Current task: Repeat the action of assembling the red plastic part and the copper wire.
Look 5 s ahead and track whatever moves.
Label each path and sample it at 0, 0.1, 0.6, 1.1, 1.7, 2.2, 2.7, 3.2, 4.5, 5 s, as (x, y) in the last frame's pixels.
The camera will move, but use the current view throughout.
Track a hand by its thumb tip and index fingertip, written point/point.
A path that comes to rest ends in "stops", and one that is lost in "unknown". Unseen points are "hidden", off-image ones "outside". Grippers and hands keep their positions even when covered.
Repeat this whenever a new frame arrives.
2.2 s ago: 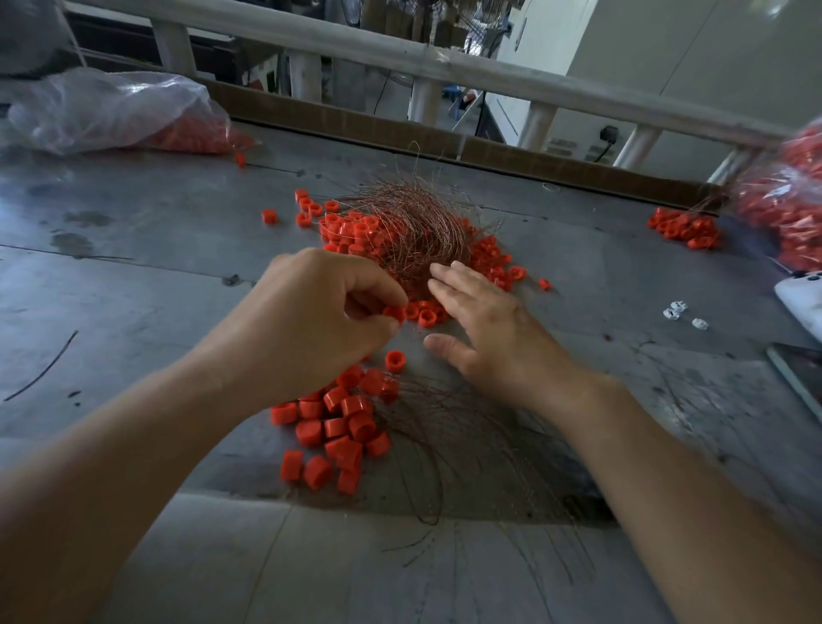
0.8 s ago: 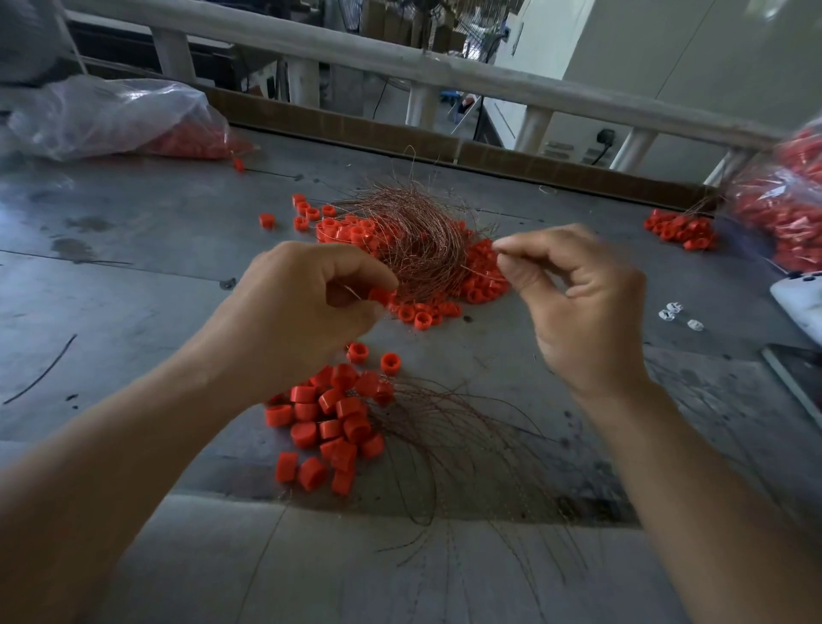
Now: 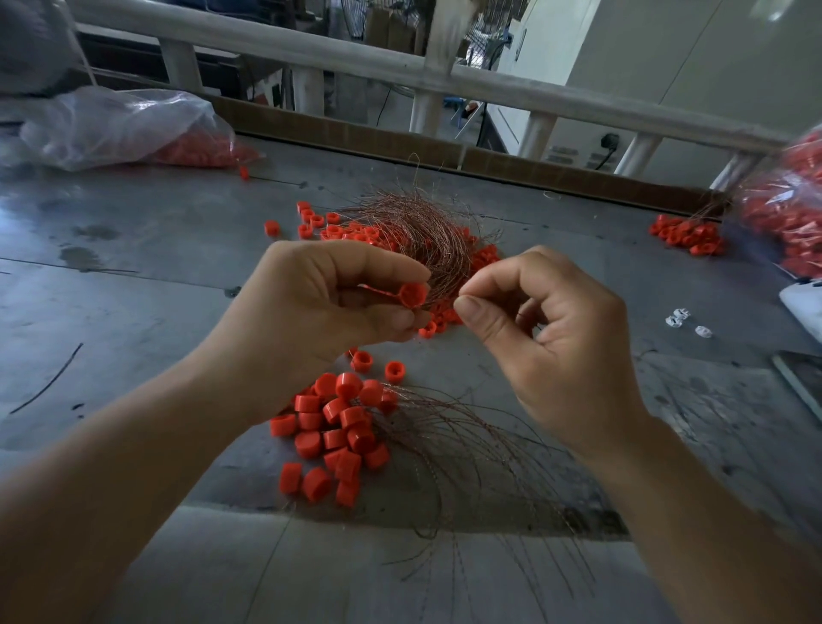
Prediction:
red plastic cap: (412, 295) (413, 299) (414, 308) (416, 304) (437, 293) (435, 292) (429, 283) (411, 263) (413, 274) (415, 274)
thin copper wire: (443, 301) (444, 302) (443, 303) (437, 311) (458, 296) (457, 298) (450, 300) (468, 287) (449, 354) (451, 362)
left hand: (416, 328)/(436, 277) (418, 336)/(433, 283) (440, 353)/(435, 303) (463, 346)/(454, 282) (424, 316)/(454, 260) (417, 321)/(455, 270) (414, 314)/(451, 285) (399, 288)/(431, 263) (397, 296)/(434, 274) (400, 296)/(436, 277)
right hand: (454, 291)/(458, 300) (453, 291)/(457, 300) (452, 291)/(460, 296) (437, 305)/(440, 313) (462, 292)/(462, 300) (459, 293)/(459, 305) (449, 309)/(442, 302) (492, 278)/(478, 303) (463, 313)/(456, 298) (446, 321)/(438, 300)

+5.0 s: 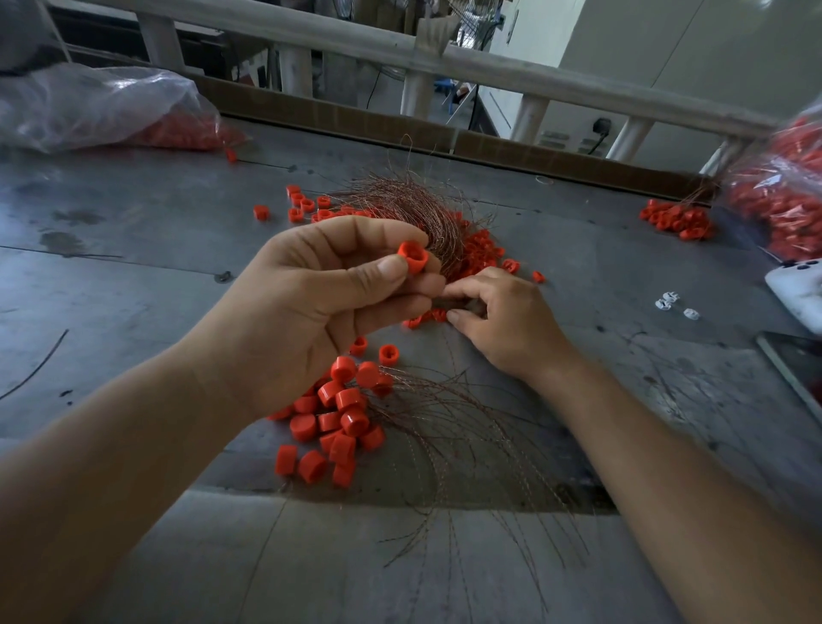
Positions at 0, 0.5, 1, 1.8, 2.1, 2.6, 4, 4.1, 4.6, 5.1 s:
red plastic cap: (412, 256) (410, 260) (415, 273) (416, 299) (414, 299) (415, 306) (432, 326) (436, 324) (432, 322) (443, 301)
thin copper wire: (450, 345) (441, 348) (434, 346) (421, 359) (417, 358) (419, 364) hidden hidden hidden hidden
red plastic insert: hidden (459, 292) (482, 268) (447, 291) (431, 292) (423, 304) (435, 325) (438, 322) (432, 322) (445, 302)
left hand: (397, 279)/(434, 259) (392, 283)/(428, 264) (404, 297)/(439, 274) (413, 320)/(441, 292) (412, 317)/(430, 292) (414, 320)/(430, 297) (425, 345)/(452, 296) (438, 334)/(452, 285) (451, 345)/(464, 241) (437, 322)/(450, 224)
right hand: (442, 307)/(433, 285) (461, 277)/(445, 286) (480, 268)/(459, 256) (431, 301)/(426, 275) (428, 312)/(418, 278) (414, 319)/(413, 282) (418, 337)/(387, 316) (404, 325)/(400, 335) (416, 337)/(415, 333) (427, 305)/(417, 281)

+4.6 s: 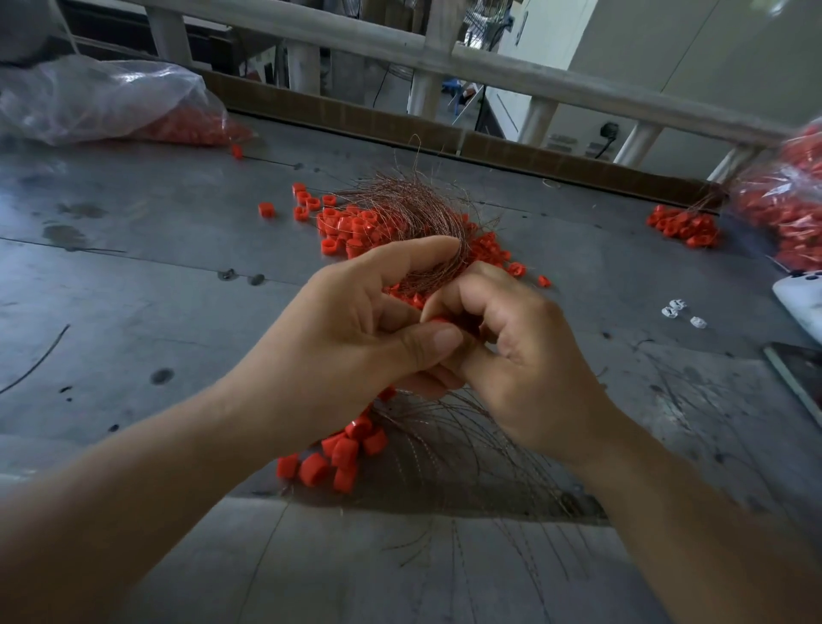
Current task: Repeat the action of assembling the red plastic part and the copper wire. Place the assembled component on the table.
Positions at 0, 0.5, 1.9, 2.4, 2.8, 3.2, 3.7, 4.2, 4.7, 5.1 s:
red plastic cap: (438, 323) (450, 302) hidden (402, 236) (368, 288) (343, 354) stops
thin copper wire: hidden hidden hidden (430, 288) (425, 301) (409, 368) (430, 375) (430, 375) hidden hidden
red plastic insert: (438, 323) (451, 303) hidden hidden hidden hidden hidden hidden hidden hidden
red plastic cap: hidden hidden hidden hidden hidden hidden hidden (323, 263) (347, 288) (374, 316)
left hand: (457, 347)/(472, 241) (444, 323)/(458, 224) (486, 322)/(475, 266) (414, 260)/(429, 244) (360, 297)/(382, 286) (359, 334)/(394, 328) (319, 267)/(337, 239) (322, 265)/(335, 243) (333, 268)/(348, 263) (380, 302)/(391, 309)
right hand: (421, 338)/(420, 334) (434, 305)/(424, 281) (406, 318)/(415, 333) (426, 303)/(417, 302) (442, 312)/(460, 327) (414, 362)/(436, 375) (430, 329)/(450, 352) (441, 313)/(463, 341) (440, 321)/(428, 313) (408, 332)/(393, 323)

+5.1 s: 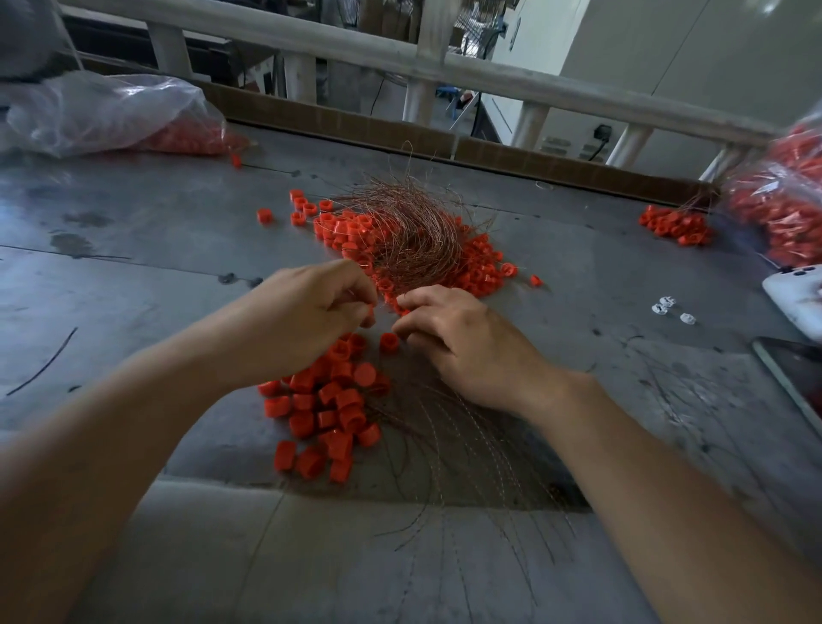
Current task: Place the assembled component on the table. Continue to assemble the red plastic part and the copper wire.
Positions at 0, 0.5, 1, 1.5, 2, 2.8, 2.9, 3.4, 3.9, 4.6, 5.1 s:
red plastic cap: (369, 315) hidden hidden hidden hidden (403, 314) (405, 312) (401, 284) (413, 287) (421, 286) (422, 286)
thin copper wire: hidden (378, 316) hidden hidden hidden (410, 307) (412, 306) (455, 258) (438, 285) (437, 292) (440, 292)
left hand: (374, 303)/(385, 309) (369, 301)/(373, 303) (367, 302)/(368, 300) (361, 289)/(362, 292) (372, 309)/(379, 307) (411, 329)/(436, 292) (409, 331)/(433, 298) (410, 317)/(419, 268) (410, 310)/(443, 269) (422, 314)/(442, 268) (401, 306)/(446, 255)
right hand: (403, 331)/(388, 323) (403, 328)/(387, 308) (400, 325)/(401, 311) (388, 333)/(391, 288) (386, 326)/(401, 260) (413, 302)/(406, 290) (418, 295)/(412, 293) (482, 245)/(481, 231) (450, 283)/(453, 278) (438, 294)/(440, 293) (443, 296)/(445, 293)

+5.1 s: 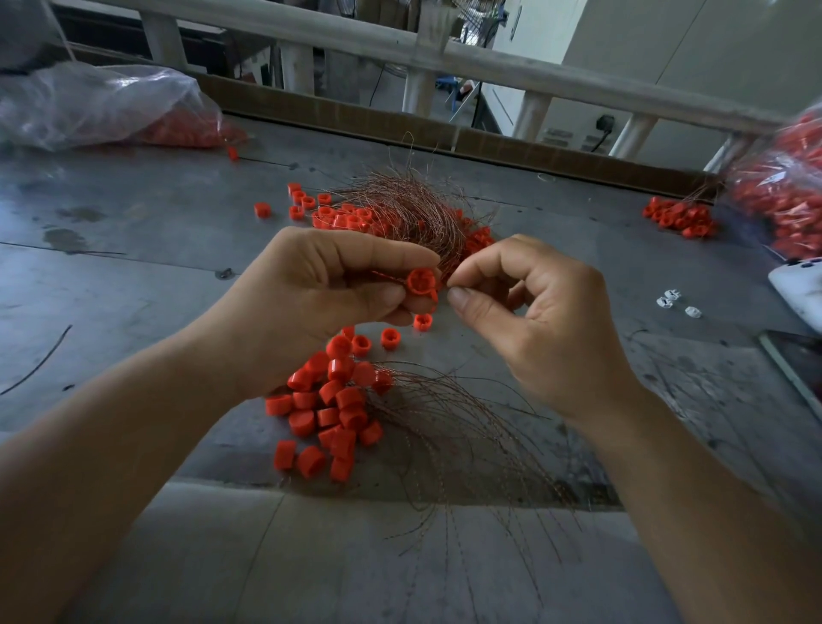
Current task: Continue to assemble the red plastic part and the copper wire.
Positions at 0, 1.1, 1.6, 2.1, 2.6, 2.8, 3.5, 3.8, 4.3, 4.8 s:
red plastic cap: (421, 280) (432, 292) (403, 253) (410, 259) (416, 271) (420, 283) (423, 294) (419, 294) (412, 290) (411, 295)
thin copper wire: (439, 287) (451, 309) (432, 336) (439, 340) (445, 351) (451, 357) (444, 355) (439, 355) (433, 355) (426, 359)
red plastic insert: hidden hidden hidden (497, 294) (504, 297) (494, 283) (461, 283) (457, 280) (433, 284) (419, 294)
left hand: (399, 302)/(446, 248) (420, 310)/(459, 288) (389, 278)/(422, 252) (391, 283)/(430, 257) (401, 294)/(436, 270) (406, 307)/(442, 282) (412, 316)/(447, 292) (411, 313)/(447, 286) (408, 310)/(433, 279) (410, 311)/(426, 285)
right hand: (442, 292)/(445, 288) (407, 337)/(450, 297) (495, 281)/(485, 271) (495, 298)/(473, 277) (503, 290)/(486, 263) (490, 283)/(484, 259) (462, 294)/(446, 271) (459, 286)/(440, 270) (419, 296)/(427, 257) (409, 307)/(410, 261)

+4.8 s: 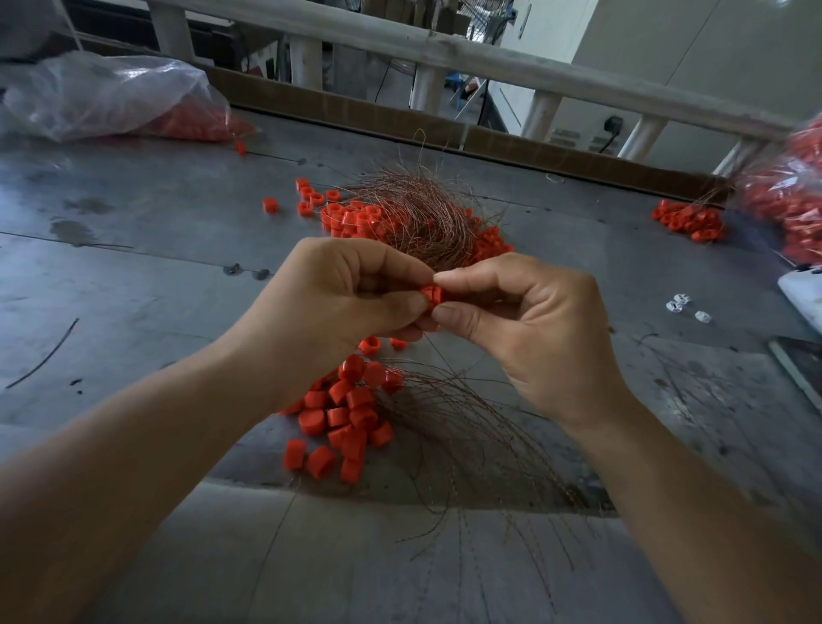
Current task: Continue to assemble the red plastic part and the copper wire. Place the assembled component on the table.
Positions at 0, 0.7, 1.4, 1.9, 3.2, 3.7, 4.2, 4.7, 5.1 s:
red plastic cap: (429, 296) (437, 307) (446, 317) (437, 326) (363, 255) (356, 331) hidden hidden hidden
thin copper wire: (443, 362) hidden hidden hidden (413, 293) (404, 362) hidden hidden hidden
red plastic insert: (437, 295) (440, 307) (447, 317) (437, 326) hidden hidden hidden hidden hidden
red plastic cap: hidden hidden hidden hidden hidden hidden hidden (328, 231) (315, 242)
left hand: (428, 312)/(445, 286) (435, 321)/(465, 295) (447, 327)/(463, 283) (484, 369)/(490, 245) (378, 311)/(378, 257) (362, 326)/(369, 325) (303, 249)/(319, 199) (324, 244)/(355, 213) (313, 245)/(326, 232)
right hand: (426, 307)/(429, 261) (427, 315)/(433, 272) (419, 328)/(414, 306) (421, 337)/(418, 332) (446, 309)/(442, 312) (417, 363)/(431, 371) (463, 287)/(473, 315) (476, 282)/(490, 315) (474, 285)/(492, 320)

